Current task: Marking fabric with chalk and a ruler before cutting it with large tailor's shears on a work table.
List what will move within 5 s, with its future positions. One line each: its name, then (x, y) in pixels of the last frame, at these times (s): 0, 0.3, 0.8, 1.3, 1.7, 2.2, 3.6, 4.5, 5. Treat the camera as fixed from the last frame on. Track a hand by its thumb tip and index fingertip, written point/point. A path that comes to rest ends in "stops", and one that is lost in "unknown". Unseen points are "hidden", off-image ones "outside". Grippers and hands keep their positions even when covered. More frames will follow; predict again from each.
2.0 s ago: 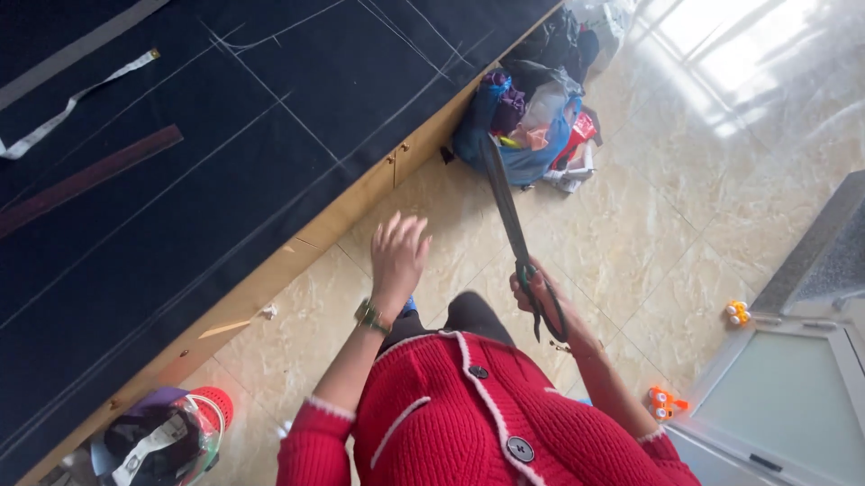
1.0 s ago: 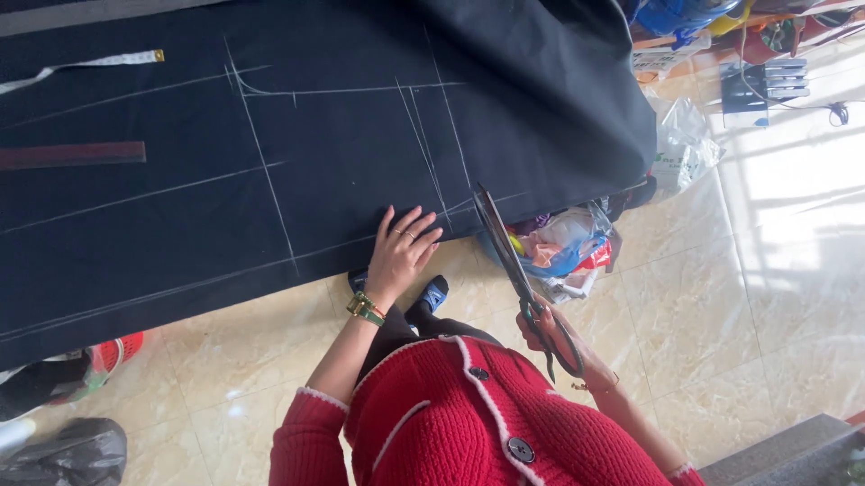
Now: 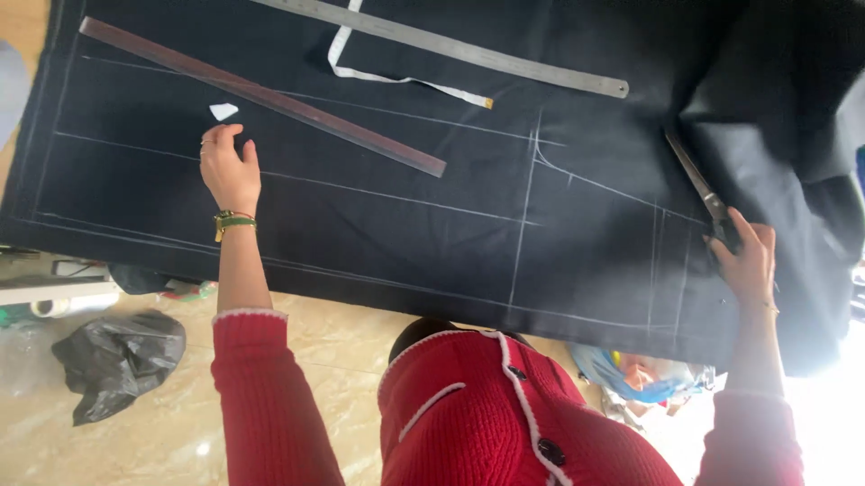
white tailor's chalk: (223, 111) (226, 112) (297, 138) (518, 205) (610, 227) (686, 203) (597, 156) (694, 198) (612, 273)
reddish translucent ruler: (264, 96) (264, 96) (266, 104) (469, 145) (515, 156) (522, 140) (516, 138) (524, 140) (551, 188)
left hand: (248, 142)/(241, 127) (232, 118)/(216, 103) (291, 143)/(284, 140) (508, 209)/(507, 198) (607, 231)/(607, 223) (566, 212)/(559, 164) (609, 222)/(592, 186) (606, 202)/(601, 179) (614, 258)/(613, 249)
right hand: (712, 242)/(731, 207) (713, 233)/(728, 206) (404, 186)/(414, 155) (633, 187)/(645, 177) (612, 231)/(608, 229) (692, 206)/(689, 207) (596, 158)/(596, 160) (694, 198)/(701, 202) (613, 275)/(616, 278)

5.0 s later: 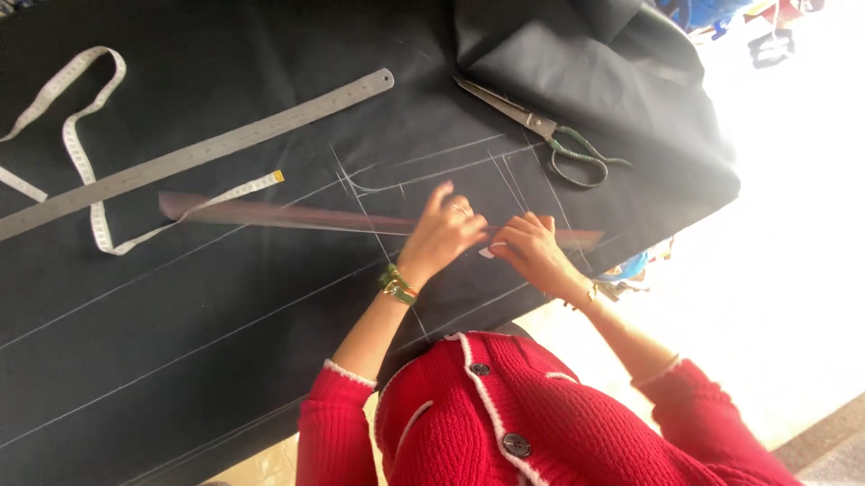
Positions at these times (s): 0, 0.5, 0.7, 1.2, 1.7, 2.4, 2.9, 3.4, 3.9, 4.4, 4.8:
white tailor's chalk: (487, 252) (467, 316) (517, 246) (512, 146) (494, 141) (481, 193) (407, 169) (405, 231) (431, 303) (349, 172) (319, 131)
reddish translucent ruler: (378, 224) (306, 184) (353, 197) (483, 235) (486, 246) (434, 253) (390, 261) (390, 262) (333, 348) (256, 192) (214, 162)
white measuring tape: (97, 216) (97, 216) (97, 216) (97, 216) (97, 216) (97, 216) (97, 216) (97, 216) (97, 216) (77, 229) (59, 209)
long steel ruler: (189, 157) (189, 157) (189, 157) (189, 157) (189, 157) (189, 157) (189, 157) (189, 157) (189, 157) (189, 157) (138, 176)
left hand: (483, 234)/(477, 227) (285, 168)/(251, 136) (330, 179)/(292, 147) (484, 245)/(476, 221) (493, 245)/(477, 223) (437, 263)/(421, 237) (396, 269)/(383, 246) (397, 268)/(382, 244) (409, 295)/(410, 271) (281, 238)/(237, 221) (222, 202)/(180, 185)
right hand: (491, 251)/(497, 250) (475, 310)/(469, 314) (527, 243)/(525, 249) (523, 140)/(515, 136) (502, 137)/(498, 133) (492, 191)/(483, 187) (416, 166)/(409, 163) (412, 222)/(406, 229) (435, 304)/(439, 293) (351, 174)/(357, 168) (340, 144)/(330, 119)

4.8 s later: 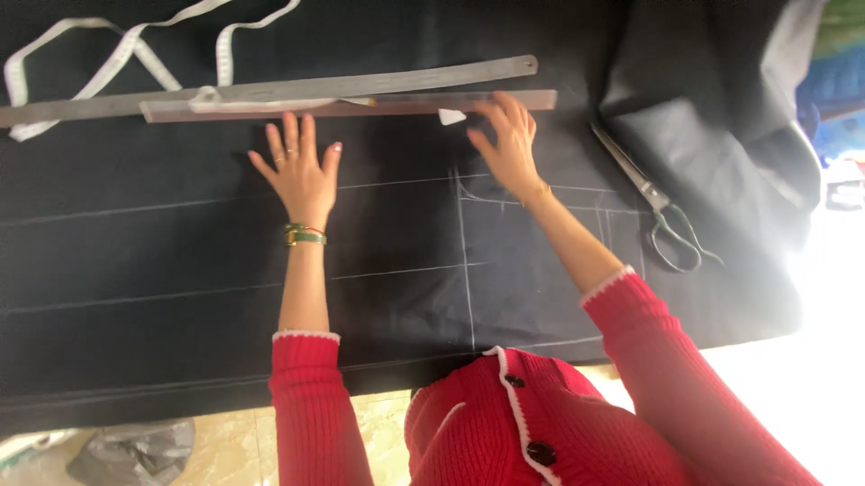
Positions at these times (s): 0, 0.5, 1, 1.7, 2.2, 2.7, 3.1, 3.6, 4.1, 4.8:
large tailor's shears: (654, 197) (656, 191) (683, 267) (701, 482) (662, 456) (657, 456) (661, 461) (662, 465) (660, 466) (675, 473)
white measuring tape: (205, 97) (353, 107) stops
long steel ruler: (264, 92) (363, 83) stops
left hand: (337, 145)/(307, 115) (509, 296)/(504, 256) (589, 360)/(613, 340) (603, 347)/(595, 343) (561, 352)/(558, 348) (563, 353)/(555, 351) (569, 322)/(564, 324) (573, 328)/(572, 326) (570, 333)/(569, 333) (585, 351)/(599, 342)
right hand: (472, 133)/(473, 107) (670, 240)/(689, 214) (683, 311)/(697, 276) outside/(668, 457) (668, 476)/(641, 439) (662, 477)/(633, 438) (661, 482)/(637, 440) outside/(639, 443) outside/(638, 448) outside/(654, 453)

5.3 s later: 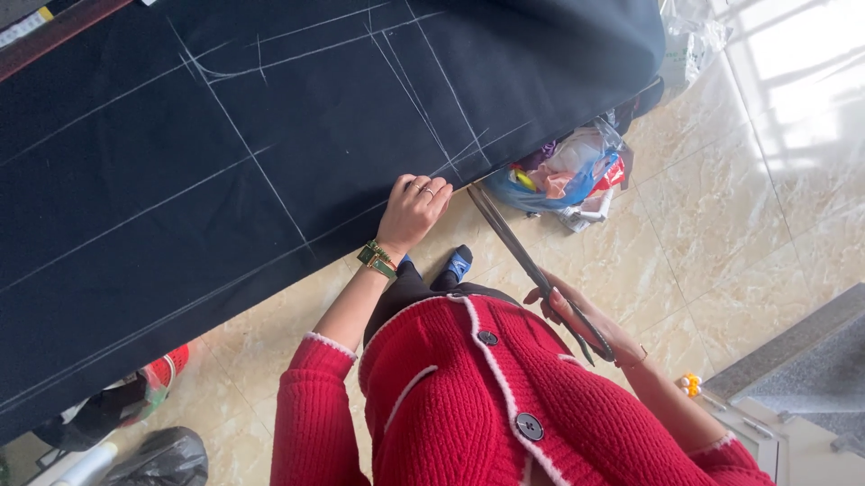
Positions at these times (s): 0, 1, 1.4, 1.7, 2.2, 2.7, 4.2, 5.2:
large tailor's shears: (537, 277) (505, 226) (506, 226) (505, 226) (486, 200) (484, 197) (468, 171) (447, 139)
dark chalk-marked fabric: (257, 155) (249, 151) (251, 148) (250, 149) (249, 150) (248, 149) (245, 146) (244, 143)
left hand: (450, 189)/(449, 190) (447, 191)/(449, 188) (448, 191)/(450, 188) (446, 192)/(451, 188) (447, 191)/(449, 188) (448, 190)/(450, 187) (432, 182)/(432, 179) (431, 182)/(432, 179)
right hand: (553, 289)/(530, 267) (499, 244)/(498, 217) (500, 240)/(499, 217) (502, 237)/(503, 222) (484, 206)/(477, 204) (483, 207)/(474, 209) (474, 181)/(467, 195) (448, 144)/(452, 167)

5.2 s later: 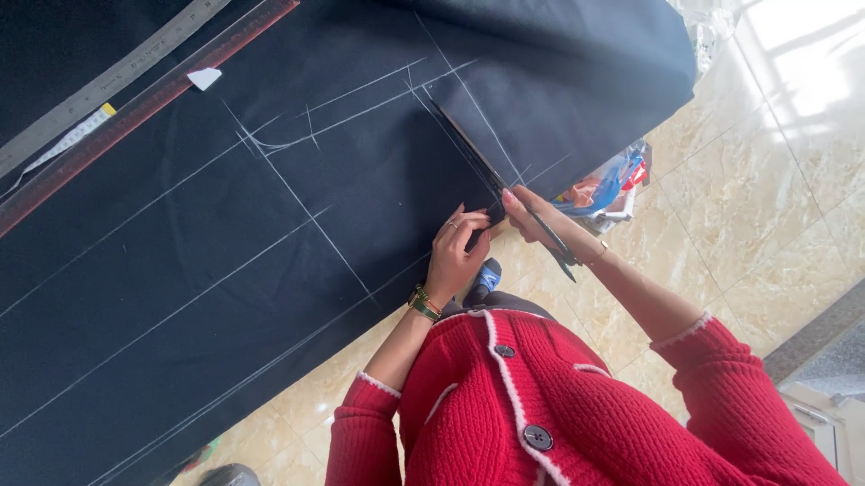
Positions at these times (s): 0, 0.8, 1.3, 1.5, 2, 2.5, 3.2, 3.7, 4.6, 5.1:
large tailor's shears: (496, 185) (484, 170) (494, 177) (499, 185) (464, 186) (421, 176) (450, 178) (512, 158) (581, 164) (587, 168)
dark chalk-marked fabric: (311, 216) (309, 217) (313, 220) (311, 219) (291, 219) (259, 212) (265, 214) (290, 217) (401, 153) (412, 152)
left hand: (489, 231)/(489, 228) (488, 230)/(488, 228) (459, 225)/(462, 218) (398, 232)/(402, 226) (347, 242)/(351, 241) (328, 235)/(328, 235) (348, 235)/(348, 237) (453, 232)/(452, 228) (512, 245)/(515, 233) (512, 223)/(520, 226)
right hand: (499, 191)/(502, 210) (478, 173)/(489, 194) (497, 176)/(496, 201) (509, 182)/(498, 206) (471, 185)/(456, 206) (422, 173)/(411, 194) (460, 173)/(437, 190) (524, 143)/(500, 172) (612, 155)/(576, 169) (617, 171)/(566, 166)

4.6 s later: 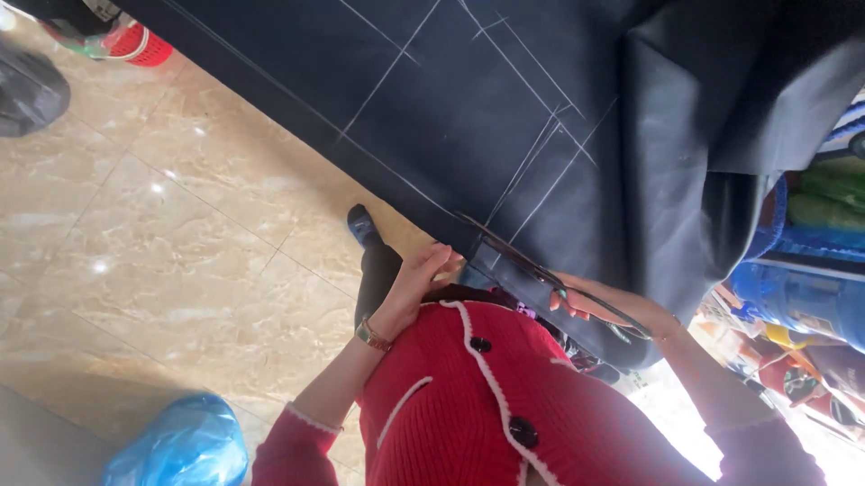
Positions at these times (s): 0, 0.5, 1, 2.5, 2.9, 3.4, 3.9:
large tailor's shears: (547, 277) (544, 285) (533, 272) (526, 271) (519, 271) (508, 260) (502, 259)
dark chalk-marked fabric: (500, 101) (500, 120) (497, 126) (494, 121) (494, 119) (490, 108) (452, 70)
left hand: (447, 246)/(457, 249) (464, 244)/(462, 257) (461, 244)/(459, 258) (462, 246)/(459, 260) (464, 249)/(460, 256) (467, 247)/(463, 257) (434, 218)/(416, 249)
right hand: (569, 295)/(538, 279) (555, 308)/(536, 270) (543, 291)/(526, 261) (536, 284)/(519, 266) (523, 286)/(507, 267) (505, 273)/(498, 270) (510, 275)/(495, 273)

